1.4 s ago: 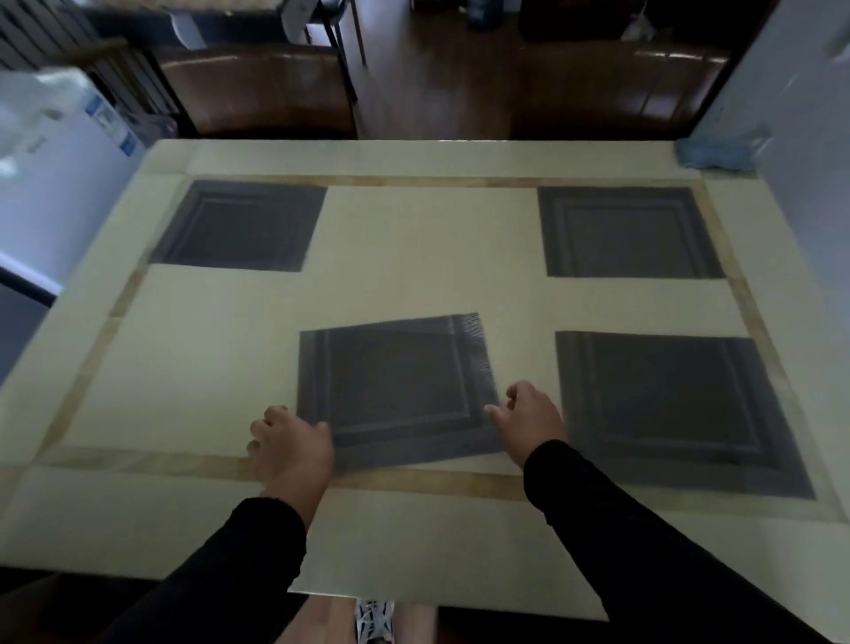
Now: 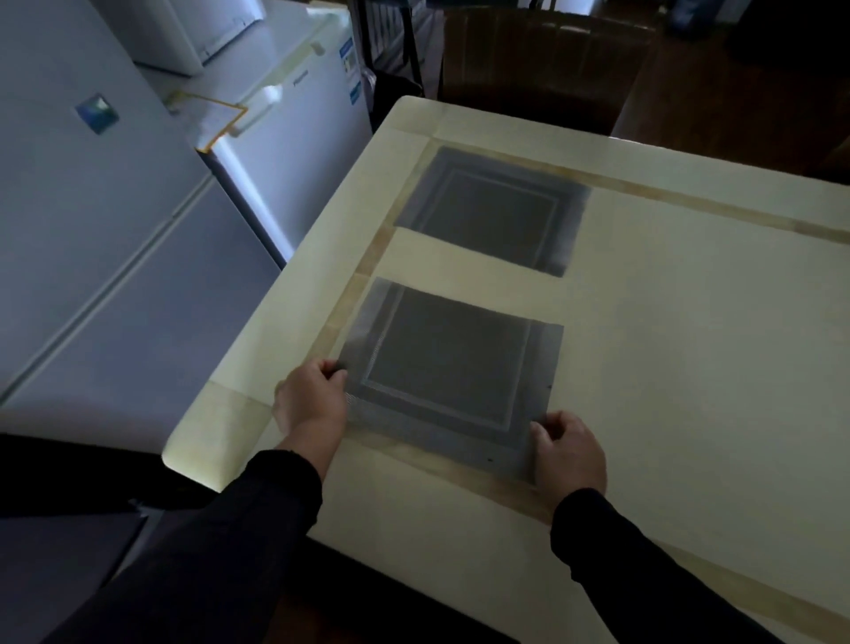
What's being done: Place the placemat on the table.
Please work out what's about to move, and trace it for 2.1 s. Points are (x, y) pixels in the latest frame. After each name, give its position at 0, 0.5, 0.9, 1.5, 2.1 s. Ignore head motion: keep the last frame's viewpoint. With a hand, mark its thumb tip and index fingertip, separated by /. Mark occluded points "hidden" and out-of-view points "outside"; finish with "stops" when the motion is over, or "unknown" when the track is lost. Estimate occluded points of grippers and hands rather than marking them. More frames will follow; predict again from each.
left hand: (341, 367)/(340, 366) (332, 361)/(328, 363) (331, 363)/(326, 363) (331, 361)/(322, 358) (432, 413)/(398, 363)
right hand: (534, 425)/(538, 429) (522, 419)/(530, 434) (522, 417)/(533, 436) (521, 415)/(534, 438) (518, 440)/(529, 420)

